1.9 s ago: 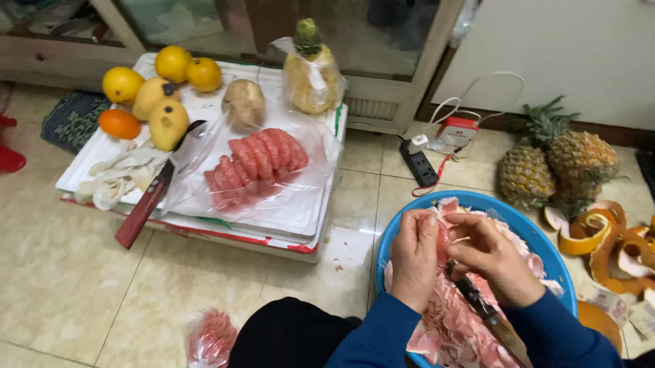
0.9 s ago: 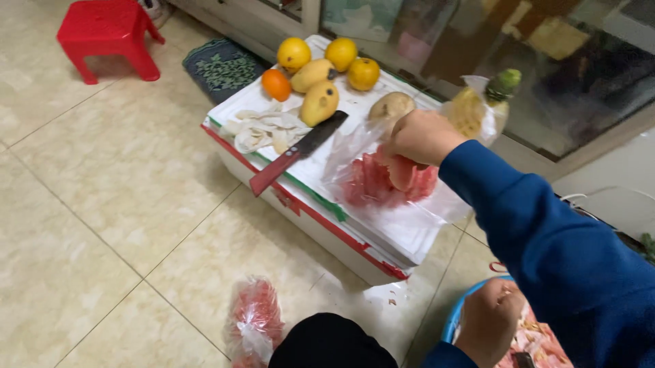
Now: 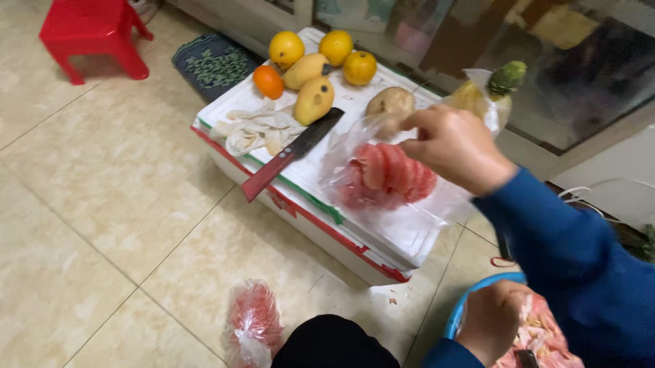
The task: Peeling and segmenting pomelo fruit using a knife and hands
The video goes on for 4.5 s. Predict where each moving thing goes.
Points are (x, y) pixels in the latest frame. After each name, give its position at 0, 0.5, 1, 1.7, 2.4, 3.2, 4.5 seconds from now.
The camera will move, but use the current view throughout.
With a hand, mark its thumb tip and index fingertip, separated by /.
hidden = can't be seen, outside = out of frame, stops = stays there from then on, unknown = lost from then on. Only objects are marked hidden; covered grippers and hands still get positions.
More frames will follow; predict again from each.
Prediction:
small knife with brown wooden handle: (526, 360) (526, 360) outside outside outside outside outside
left hand: (517, 295)/(533, 293) (544, 362)/(513, 331) (529, 321)/(517, 300) (525, 299)/(522, 287) (537, 308)/(535, 295) (594, 364)/(570, 357) (637, 344)/(600, 329)
right hand: (407, 149)/(404, 132) outside/(570, 363) outside outside outside outside outside

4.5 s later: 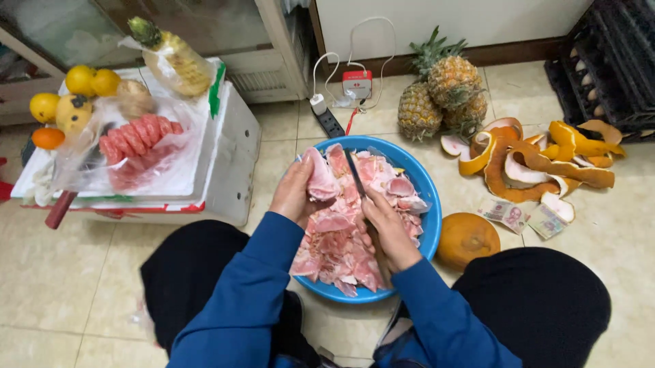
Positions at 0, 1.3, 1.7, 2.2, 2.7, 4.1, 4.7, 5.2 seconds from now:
small knife with brown wooden handle: (367, 217) (329, 221) (346, 212) (338, 225) (326, 237) (378, 198) (332, 217) (336, 210)
pink pomelo segment with membrane and seeds: (320, 177) (305, 173) (299, 184) (300, 194) (306, 193) (309, 205) (318, 211) (315, 210)
left hand: (311, 154)/(316, 159) (281, 168)/(295, 160) (276, 177)/(289, 170) (284, 180)/(296, 172) (286, 179)/(302, 175) (305, 178)/(314, 185) (309, 186)/(320, 178) (307, 183)/(317, 174)
right hand: (368, 203)/(364, 186) (337, 229)/(333, 205) (352, 218)/(348, 201) (341, 236)/(345, 204) (329, 256)/(333, 214) (379, 180)/(373, 162) (335, 237)/(339, 193) (338, 229)/(342, 189)

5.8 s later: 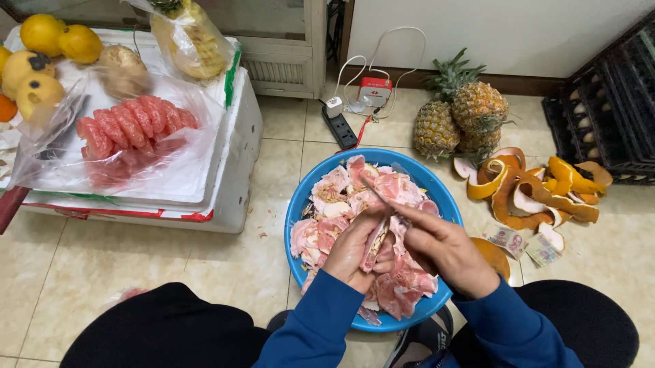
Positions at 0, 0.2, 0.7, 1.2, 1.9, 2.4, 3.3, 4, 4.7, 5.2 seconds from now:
small knife with brown wooden handle: (397, 212) (414, 209) (416, 211) (410, 213) (402, 249) (408, 263) stops
pink pomelo segment with membrane and seeds: (377, 241) (380, 239) (394, 233) (377, 230) (339, 215) (349, 215) (341, 215) (343, 216) (352, 215) (362, 220)
left hand: (380, 211)/(380, 216) (382, 212)/(386, 211) (402, 244)/(396, 222) (368, 212)/(377, 204) (311, 198)/(333, 183) (343, 198)/(340, 185) (330, 200)/(326, 186) (316, 203)/(323, 186) (348, 197)/(344, 185) (350, 192)/(356, 193)
right hand: (416, 232)/(399, 206) (429, 216)/(410, 198) (431, 217)/(410, 200) (422, 220)/(407, 206) (397, 247)/(404, 235) (359, 241)/(368, 231) (367, 242)/(367, 239) (372, 248)/(372, 246) (361, 230)/(367, 211) (383, 212)/(391, 208)

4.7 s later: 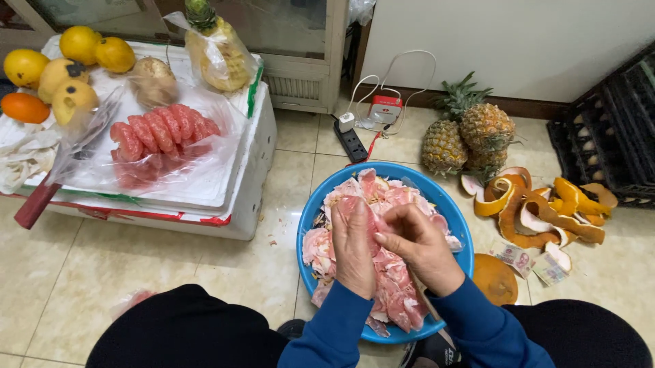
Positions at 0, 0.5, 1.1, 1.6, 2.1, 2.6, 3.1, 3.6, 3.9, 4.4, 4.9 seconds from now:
pink pomelo segment with membrane and seeds: (364, 223) (376, 227) (379, 234) (374, 219) (398, 223) (404, 228) (406, 229) (410, 235) (413, 237) (402, 231) (402, 244)
left hand: (363, 205)/(357, 194) (365, 200)/(370, 201) (370, 207)/(384, 204) (379, 209)/(368, 204) (388, 214)/(386, 204) (393, 219)/(390, 210) (393, 218)/(392, 212) (395, 227)/(403, 216) (412, 232)/(416, 213) (414, 230)/(403, 206) (392, 222)/(403, 212)
right hand: (373, 237)/(379, 220) (395, 221)/(402, 218) (413, 207)/(423, 205) (388, 247)/(394, 208) (420, 224)/(426, 196) (416, 224)/(423, 198) (423, 222)/(427, 203) (437, 221)/(433, 215) (436, 221)/(434, 214) (419, 229)/(419, 221) (421, 227)/(420, 223)

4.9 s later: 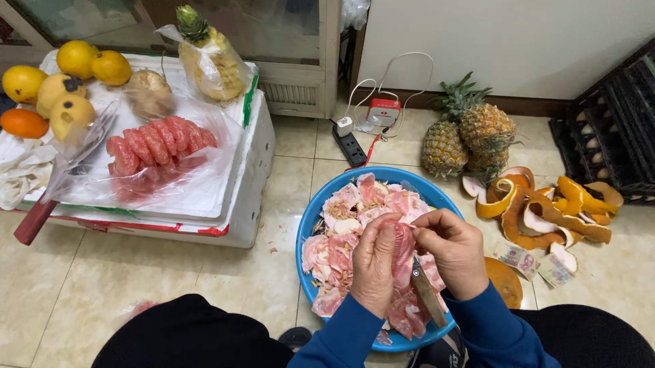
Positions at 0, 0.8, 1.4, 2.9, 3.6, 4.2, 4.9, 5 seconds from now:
pink pomelo segment with membrane and seeds: (400, 251) (372, 232) (374, 240) (369, 234) (362, 239) (360, 238) (360, 234) (358, 233)
left hand: (389, 229)/(400, 219) (381, 223)/(373, 204) (361, 215)/(366, 208) (377, 218)/(376, 208) (367, 217)/(371, 208) (354, 209)/(358, 202) (343, 201)/(363, 198) (333, 201)/(359, 196)
right hand: (419, 234)/(418, 230) (393, 245)/(392, 227) (398, 256)/(401, 255) (395, 268)/(381, 260) (443, 242)/(433, 234) (374, 249)/(381, 244) (392, 231)/(406, 238) (392, 247)/(388, 224)

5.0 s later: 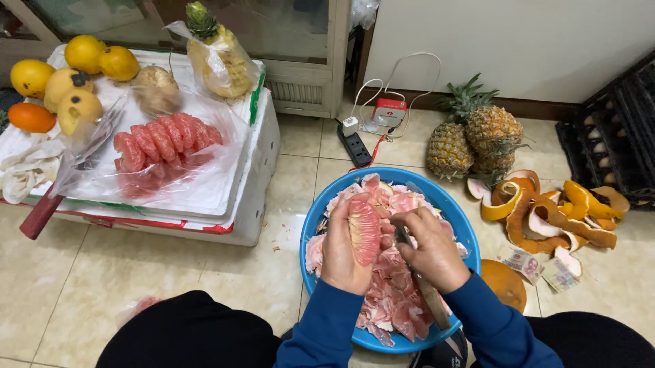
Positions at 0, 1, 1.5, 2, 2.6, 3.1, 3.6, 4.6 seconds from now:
pink pomelo segment with membrane and seeds: (363, 231) (387, 238) (390, 242) (387, 240) (388, 237) stops
left hand: (339, 199)/(364, 195) (386, 216)/(379, 202) (387, 221)/(384, 209) (380, 215)/(381, 205) (394, 222)/(387, 210) (401, 229)/(393, 219) (386, 219)/(379, 202) (381, 217)/(377, 204)
right hand: (397, 246)/(393, 223) (398, 226)/(398, 219) (400, 229)/(399, 222) (408, 233)/(407, 225) (399, 235)/(403, 228) (402, 236)/(405, 235) (410, 232)/(408, 227) (402, 246)/(402, 233)

